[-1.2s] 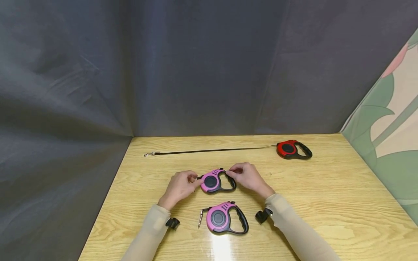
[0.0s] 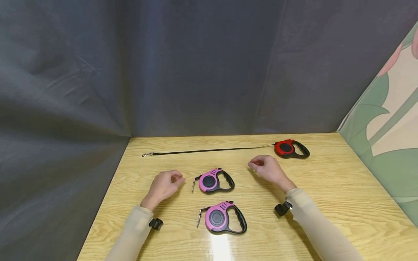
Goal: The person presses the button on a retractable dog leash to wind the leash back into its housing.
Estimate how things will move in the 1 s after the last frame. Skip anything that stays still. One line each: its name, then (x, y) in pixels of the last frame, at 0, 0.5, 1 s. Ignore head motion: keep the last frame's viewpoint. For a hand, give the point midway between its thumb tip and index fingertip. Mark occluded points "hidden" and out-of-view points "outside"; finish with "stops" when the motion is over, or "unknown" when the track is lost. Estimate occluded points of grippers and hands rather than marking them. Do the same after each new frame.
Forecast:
left hand: (189, 178) (181, 176) (174, 173)
right hand: (254, 165) (262, 160) (272, 154)

